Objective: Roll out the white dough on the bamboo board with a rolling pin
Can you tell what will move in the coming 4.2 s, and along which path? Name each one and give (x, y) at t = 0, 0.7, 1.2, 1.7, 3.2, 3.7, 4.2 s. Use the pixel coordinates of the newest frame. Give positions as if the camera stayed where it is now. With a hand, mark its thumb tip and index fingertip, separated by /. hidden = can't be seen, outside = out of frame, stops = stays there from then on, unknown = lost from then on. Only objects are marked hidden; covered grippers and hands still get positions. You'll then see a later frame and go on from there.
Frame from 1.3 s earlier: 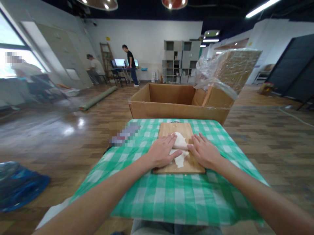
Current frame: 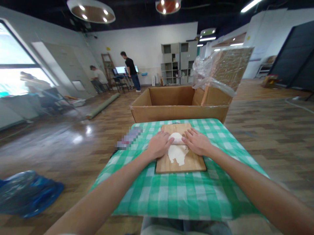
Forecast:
pale rolling pin: (178, 142) (178, 150) (179, 137) (177, 134) (173, 135) (173, 135) (178, 143)
left hand: (173, 139)/(171, 137) (175, 150)/(167, 141) (177, 129)/(173, 130) (176, 127)/(173, 127) unknown
right hand: (183, 140)/(183, 136) (183, 154)/(182, 142) (181, 133)/(180, 132) (178, 134)/(180, 130) (176, 127)/(177, 125) unknown

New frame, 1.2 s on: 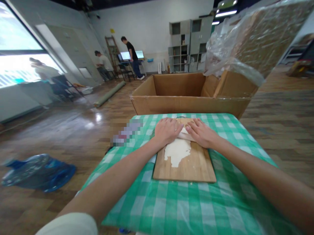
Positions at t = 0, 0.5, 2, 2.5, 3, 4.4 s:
pale rolling pin: (184, 135) (181, 131) (176, 131) (177, 131) (182, 144) (176, 131)
right hand: (187, 131)/(186, 128) (182, 132)/(186, 127) (180, 123)/(182, 120) unknown

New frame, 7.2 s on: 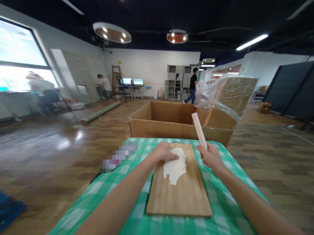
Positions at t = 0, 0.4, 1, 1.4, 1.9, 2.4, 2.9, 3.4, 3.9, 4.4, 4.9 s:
pale rolling pin: (200, 133) (192, 148) (193, 146) (207, 139) (203, 142) (201, 144) (201, 144) (202, 144) (201, 144) (224, 133) (202, 147)
flat white dough: (175, 164) (177, 166) (176, 147) (180, 167) (179, 174) stops
left hand: (179, 158)/(169, 149) (178, 159)/(168, 156) (177, 145)/(175, 144) (173, 174)/(177, 159) (188, 165)/(183, 153) (189, 174)/(184, 159) (187, 218)/(193, 197) (183, 210)/(184, 201) (185, 214)/(186, 206) (186, 214)/(189, 201) (184, 211)/(188, 190)
right hand: (198, 146)/(201, 151) (201, 158)/(203, 161) (202, 157)/(205, 160) (207, 150)/(210, 157) (203, 153)/(207, 159) (202, 154)/(205, 159) (201, 155)/(206, 161) (201, 155)/(208, 162) (201, 156)/(207, 162) (205, 148)/(212, 159) (191, 159)/(197, 164)

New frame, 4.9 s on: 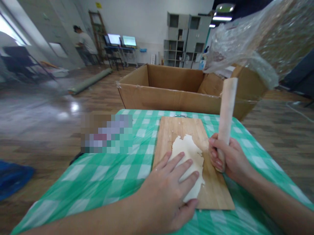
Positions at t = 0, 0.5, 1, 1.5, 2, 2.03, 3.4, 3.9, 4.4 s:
pale rolling pin: (225, 124) (203, 133) (189, 134) (185, 151) (181, 141) (181, 141) (179, 126) (183, 133) (184, 143)
left hand: (196, 203)/(199, 177) (197, 191)/(189, 171) (186, 166)/(187, 157) (174, 146)/(173, 136) (171, 133)/(167, 130) (172, 132)/(167, 129) (177, 118)/(173, 116) (181, 129)/(176, 126) (182, 150)/(174, 131)
right hand: (208, 139)/(213, 145) (197, 145)/(202, 150) (197, 148)/(199, 145) (195, 149)/(190, 137) (187, 134)/(194, 130) (188, 133)/(194, 129) unknown

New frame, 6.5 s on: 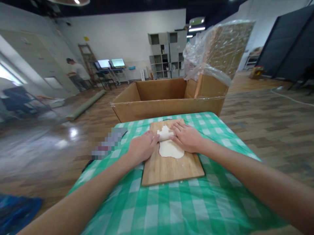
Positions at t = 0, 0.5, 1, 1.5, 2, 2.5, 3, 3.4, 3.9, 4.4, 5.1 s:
pale rolling pin: (166, 136) (163, 129) (163, 132) (163, 139) (163, 140) (167, 128) (167, 130) (165, 138) (166, 137) (168, 128) (163, 141)
left hand: (157, 136)/(154, 135) (153, 125)/(154, 121) (156, 127)/(154, 124) (160, 142)/(153, 133) (162, 144)/(152, 133) (161, 122)/(157, 118) (161, 125)/(157, 121) (164, 143)/(153, 132) (165, 137)/(154, 130) (162, 122)/(159, 118) (163, 149)/(152, 136)
right hand: (171, 136)/(171, 127) (163, 122)/(165, 119) (165, 126)/(168, 120) (168, 146)/(170, 131) (168, 147)/(168, 131) (168, 123)/(166, 119) (166, 125)/(169, 120) (167, 145)/(171, 130) (168, 138)/(169, 129) (169, 122)/(167, 119) (166, 152)/(171, 132)

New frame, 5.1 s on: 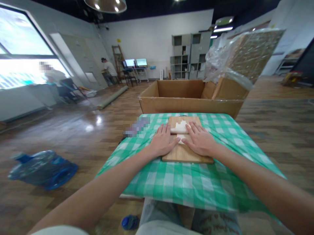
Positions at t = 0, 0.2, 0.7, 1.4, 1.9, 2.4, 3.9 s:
pale rolling pin: (180, 131) (179, 133) (182, 123) (182, 124) (182, 133) (182, 128) (182, 131)
left hand: (179, 137)/(170, 126) (178, 143)/(170, 130) (182, 120)/(174, 119) (180, 121)/(174, 119) (180, 136)/(173, 132) (181, 122)/(174, 120) (181, 137)/(175, 126)
right hand: (182, 139)/(187, 125) (183, 147)/(186, 129) (184, 121)/(183, 119) (182, 119)/(186, 116) (183, 143)/(190, 127) (183, 125)/(185, 121) (184, 140)/(188, 127)

